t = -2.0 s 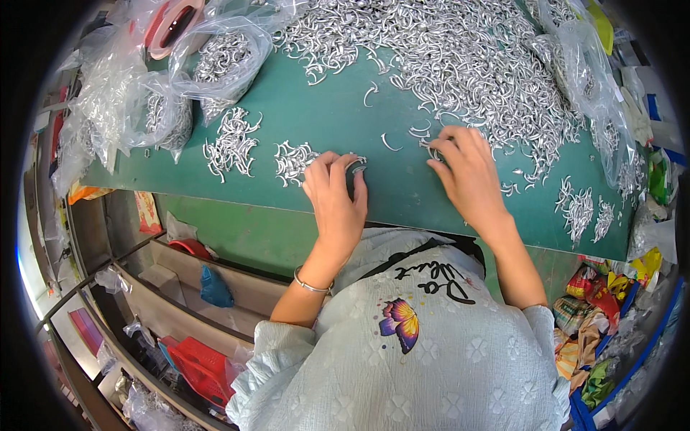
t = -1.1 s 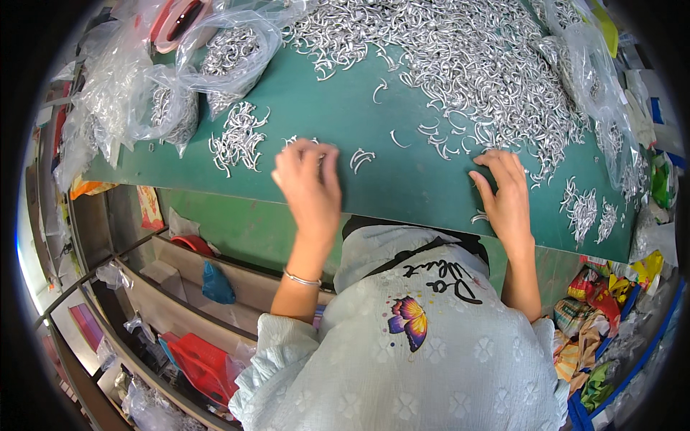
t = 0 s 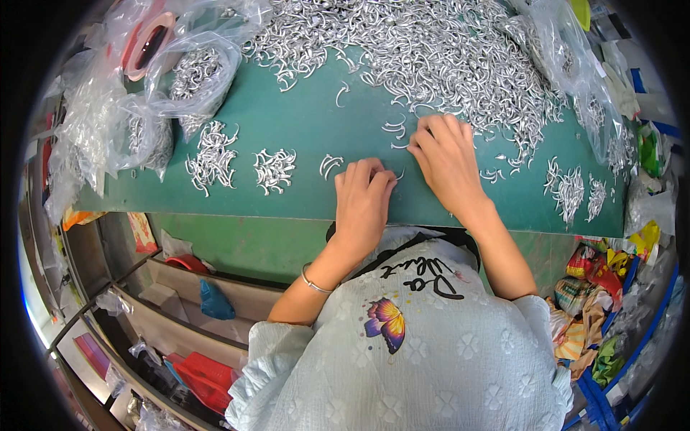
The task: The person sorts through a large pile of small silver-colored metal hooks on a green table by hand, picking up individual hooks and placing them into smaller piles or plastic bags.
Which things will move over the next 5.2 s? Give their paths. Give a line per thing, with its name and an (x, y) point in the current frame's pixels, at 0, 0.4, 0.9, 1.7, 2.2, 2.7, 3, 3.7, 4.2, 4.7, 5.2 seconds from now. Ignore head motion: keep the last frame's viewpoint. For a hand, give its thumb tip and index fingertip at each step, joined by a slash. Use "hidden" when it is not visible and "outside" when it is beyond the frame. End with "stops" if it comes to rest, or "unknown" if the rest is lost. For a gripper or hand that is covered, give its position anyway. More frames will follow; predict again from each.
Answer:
curved silver hook: (399, 177) (396, 182) (405, 188) (395, 183) (372, 183) stops
curved silver hook: hidden (397, 168) (400, 181) (389, 169) (380, 166) stops
left hand: (392, 185)/(392, 177) (391, 190)/(394, 175) (398, 194)/(398, 179) (391, 193)/(394, 184) (433, 205)/(439, 186) (455, 215)/(462, 198) (455, 213)/(464, 200) (463, 207)/(475, 192) (466, 212)/(478, 199) (456, 190)/(468, 172) (446, 157)/(456, 143)
right hand: (412, 153)/(412, 139) (407, 173)/(408, 165) (414, 130)/(418, 127) (444, 180)/(450, 174) (457, 172)/(461, 167) (484, 177)/(491, 166) (493, 180)/(501, 168) (477, 200)/(482, 192) (482, 150)/(487, 131) (504, 173)/(514, 162) (479, 156)/(483, 150)

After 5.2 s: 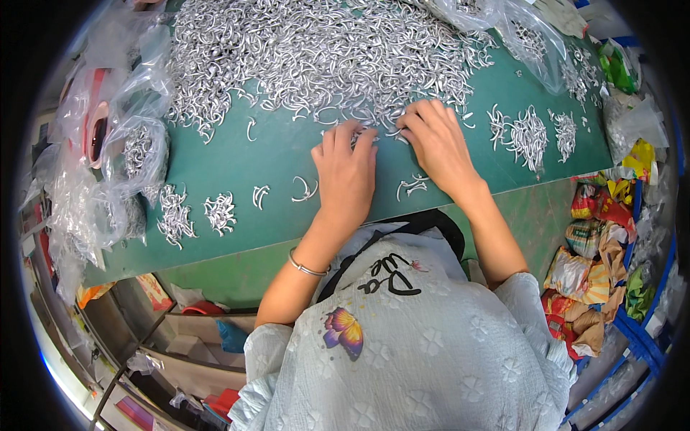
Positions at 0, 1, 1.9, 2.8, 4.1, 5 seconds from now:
curved silver hook: hidden (364, 165) hidden (322, 181) hidden hidden
left hand: (372, 149)/(375, 132) (356, 172)/(351, 164) (365, 192)/(365, 174) (410, 192)/(414, 165) (359, 161)/(354, 140) (337, 197)/(333, 176)
right hand: (407, 135)/(409, 128) (419, 134)/(424, 122) (406, 151)/(411, 147) (424, 151)/(421, 139) (410, 123)/(410, 113) (349, 166)/(349, 155)

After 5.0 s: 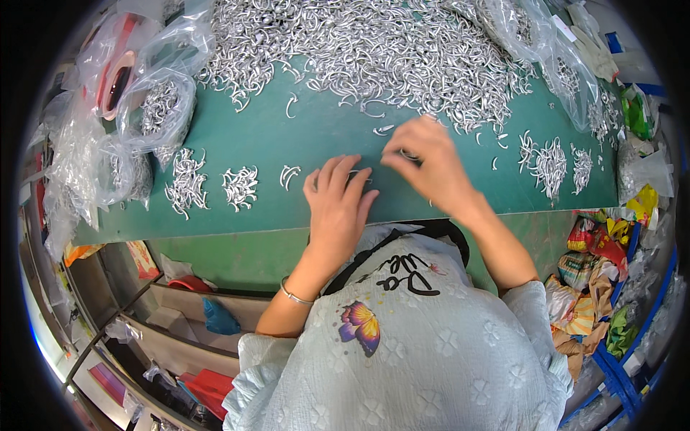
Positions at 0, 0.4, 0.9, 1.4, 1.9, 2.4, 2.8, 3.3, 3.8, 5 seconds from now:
left hand: (367, 190)/(368, 168) (356, 185)/(355, 171) (360, 185)/(358, 167) (360, 185)/(361, 167) (376, 183)/(374, 173) (367, 183)/(366, 172) (385, 154)/(389, 136) (408, 159)/(415, 141) (414, 170)/(424, 153) (362, 173)/(367, 160)
right hand: (387, 161)/(390, 150) (390, 136)/(394, 131) (431, 146)/(434, 144) (420, 166)/(424, 163) (388, 102)/(391, 97) (418, 116)/(417, 105) (425, 129)/(425, 121) (443, 140)/(448, 135) (452, 169)/(456, 162) (423, 155)/(427, 145)

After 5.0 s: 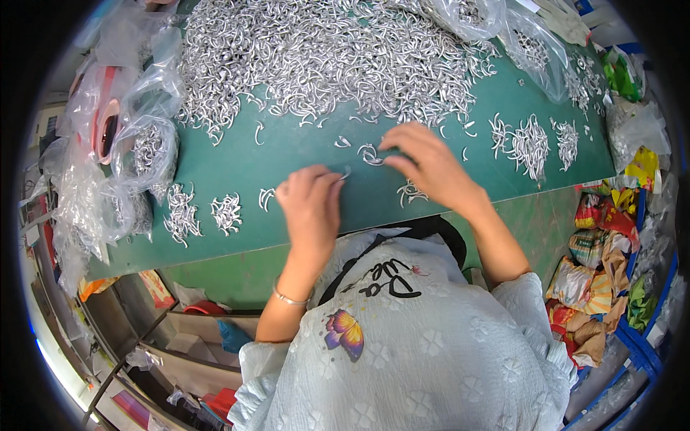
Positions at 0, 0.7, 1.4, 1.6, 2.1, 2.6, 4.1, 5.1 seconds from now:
small tangle of silver hooks: (370, 155) (370, 155) (370, 155) (370, 155) (359, 124) (354, 127) stops
curved silver hook: hidden (419, 155) (438, 176) stops
curved silver hook: hidden hidden hidden hidden hidden (399, 162) (347, 167) (345, 165)
left hand: (334, 186)/(335, 173) (342, 194)/(339, 177) (377, 195)/(381, 177) (416, 197)/(428, 178) (366, 147)/(372, 129) (391, 174)/(395, 159) (352, 174)/(351, 167) (346, 173)/(343, 167)
right hand: (388, 159)/(389, 148) (434, 161)/(435, 155) (424, 143)/(426, 135) (421, 129)/(423, 122) (431, 140)/(440, 134) (424, 130)/(429, 121) (440, 134)/(438, 125) (427, 127)/(424, 117)

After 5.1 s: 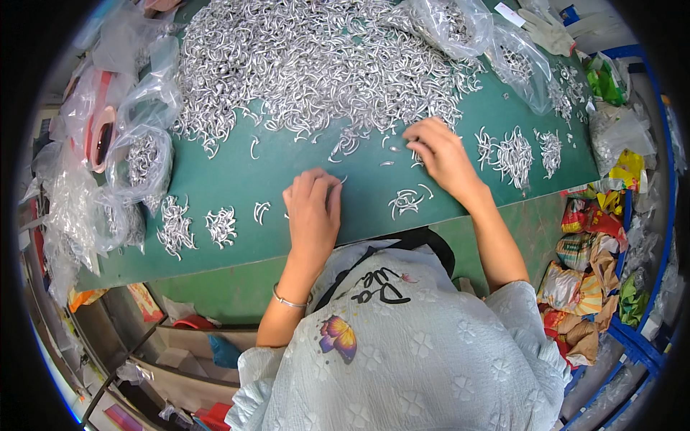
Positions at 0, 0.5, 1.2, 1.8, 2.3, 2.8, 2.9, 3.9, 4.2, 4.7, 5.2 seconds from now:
curved silver hook: (343, 180) (350, 178) (366, 177) stops
small silver metal piece: hidden (411, 144) (563, 124) hidden hidden hidden hidden hidden hidden hidden hidden
small bunch of silver metal pieces: hidden hidden hidden hidden hidden (408, 72) (419, 65) (441, 117) (442, 118) (479, 126) (555, 109)
left hand: (337, 187)/(335, 182) (338, 187)/(336, 182) (324, 184)/(323, 179) (338, 185)/(337, 179) (349, 191)/(348, 184) (354, 195)/(352, 187) (355, 196)/(353, 188) (356, 188)/(354, 182) (355, 188)/(355, 182) (354, 188)/(353, 182) (347, 187)/(346, 181)
right hand: (414, 142)/(412, 133) (398, 150)/(402, 140) (563, 125)/(566, 128) (524, 117)/(529, 105) (378, 139)/(390, 92) (384, 83)/(394, 66) (403, 68)/(409, 62) (446, 108)/(440, 102) (452, 113)/(440, 99) (485, 124)/(483, 116) (554, 106)/(555, 105)

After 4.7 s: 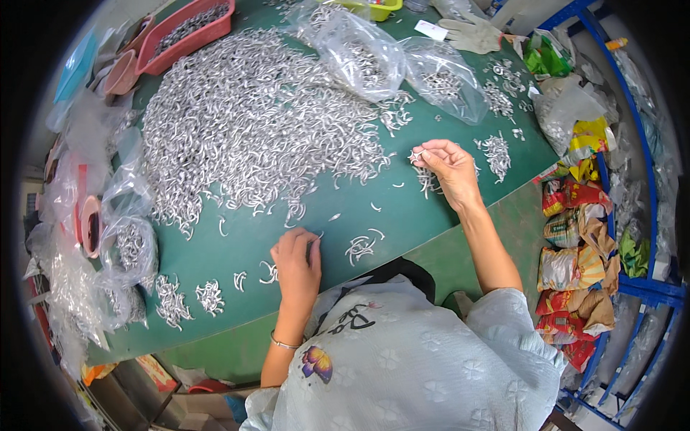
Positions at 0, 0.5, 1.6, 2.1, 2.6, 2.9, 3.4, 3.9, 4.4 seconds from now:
curved silver hook: (321, 234) (321, 234) (321, 234) (321, 234) (300, 243) (277, 269) hidden hidden hidden
small bunch of silver metal pieces: (417, 156) (496, 109) hidden hidden hidden hidden hidden hidden hidden
left hand: (316, 243)/(314, 238) (311, 243)/(308, 238) (321, 241)/(318, 237) (309, 244)/(301, 231) (308, 247)/(304, 242) (291, 273)/(285, 267) (298, 266)/(284, 251) (334, 244)/(329, 234) (333, 247)/(324, 223)
right hand: (423, 153)/(420, 145) (495, 107)/(496, 104) (360, 184)/(357, 173) (345, 201)/(346, 194) (354, 198)/(352, 193) (356, 197)/(354, 192) (354, 220)/(350, 214) (346, 215)/(347, 208) (341, 235)/(338, 226)

